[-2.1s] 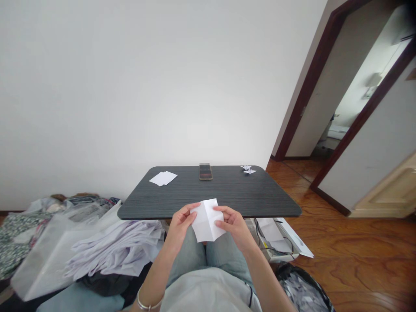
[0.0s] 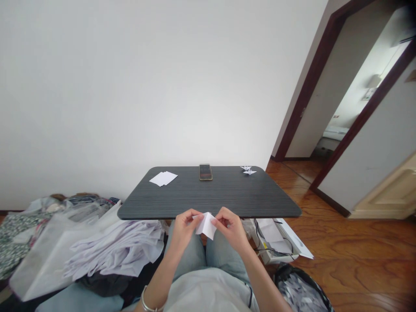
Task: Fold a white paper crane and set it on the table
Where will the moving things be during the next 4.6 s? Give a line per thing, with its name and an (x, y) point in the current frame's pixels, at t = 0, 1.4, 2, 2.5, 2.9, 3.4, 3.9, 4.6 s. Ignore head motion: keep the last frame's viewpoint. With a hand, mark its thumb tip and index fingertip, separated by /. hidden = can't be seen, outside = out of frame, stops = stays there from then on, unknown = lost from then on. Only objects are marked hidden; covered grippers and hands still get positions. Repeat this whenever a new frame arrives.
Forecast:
left hand: (203, 215)/(204, 219) (207, 221)/(209, 229) (210, 223)/(201, 216) (212, 223)/(208, 227) (211, 221)/(209, 229) (211, 222)/(209, 231) (208, 217)/(206, 213) (205, 215)/(203, 221)
right hand: (212, 220)/(215, 227) (213, 217)/(215, 223) (210, 219)/(215, 215) (211, 217)/(212, 222) (211, 217)/(213, 222) (214, 215)/(215, 222) (213, 217)/(212, 221) (209, 219)/(211, 226)

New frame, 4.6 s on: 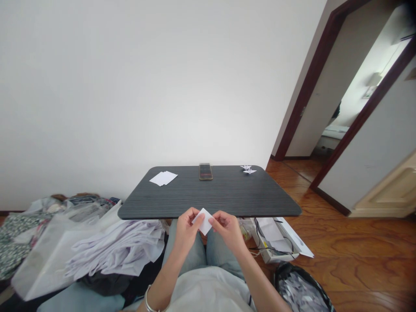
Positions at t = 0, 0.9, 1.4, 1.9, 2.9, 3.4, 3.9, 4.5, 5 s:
left hand: (205, 214)/(203, 221) (207, 215)/(207, 225) (209, 216)/(206, 225) (205, 213)/(202, 224) (205, 215)/(205, 221) (201, 212)/(197, 222) (206, 216)/(203, 225) (206, 216)/(205, 218) (203, 215)/(201, 211)
right hand: (209, 218)/(211, 226) (215, 214)/(220, 227) (211, 217)/(216, 228) (213, 216)/(216, 226) (209, 220)/(213, 229) (203, 226)/(208, 230) (214, 215)/(217, 224) (213, 217)/(219, 227) (213, 215)/(214, 222)

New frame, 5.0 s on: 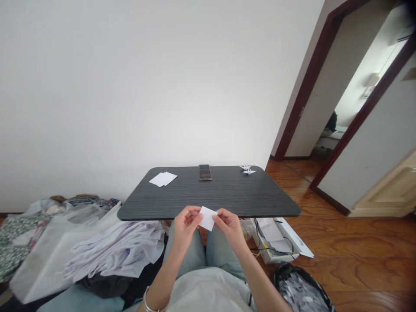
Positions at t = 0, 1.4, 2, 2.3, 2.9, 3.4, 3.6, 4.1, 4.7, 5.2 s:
left hand: (203, 215)/(201, 211) (208, 218)/(211, 216) (204, 217)/(209, 217) (205, 218)/(209, 218) (206, 220)/(210, 221) (206, 219)/(210, 218) (205, 219)/(210, 218) (205, 219)/(210, 219) (204, 221)/(210, 223) (204, 220)/(208, 223)

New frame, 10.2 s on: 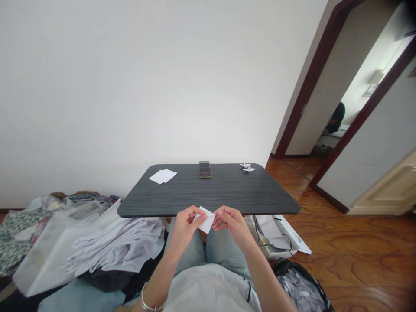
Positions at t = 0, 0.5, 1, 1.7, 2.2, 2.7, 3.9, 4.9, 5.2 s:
left hand: (207, 216)/(205, 218) (209, 217)/(205, 219) (208, 217)/(205, 219) (208, 216)/(203, 219) (206, 213)/(199, 214) stops
right hand: (217, 211)/(214, 218) (214, 214)/(214, 222) (211, 215)/(212, 221) (210, 216)/(212, 220) (212, 213)/(213, 220) (210, 215)/(213, 221) (210, 219)/(213, 221) (215, 211)/(212, 217) (211, 214)/(212, 220)

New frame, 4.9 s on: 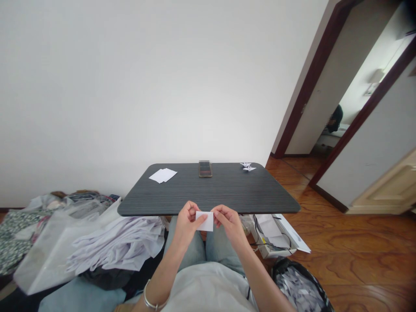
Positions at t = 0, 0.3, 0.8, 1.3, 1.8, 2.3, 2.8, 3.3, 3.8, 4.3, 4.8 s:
right hand: (214, 211)/(212, 216) (210, 213)/(211, 220) (212, 214)/(211, 220) (212, 214)/(212, 221) (210, 216)/(211, 221) (209, 216)/(210, 221) (209, 215)/(211, 222) (215, 208)/(214, 219) (210, 215)/(213, 223) (212, 213)/(215, 221) (207, 214)/(207, 224)

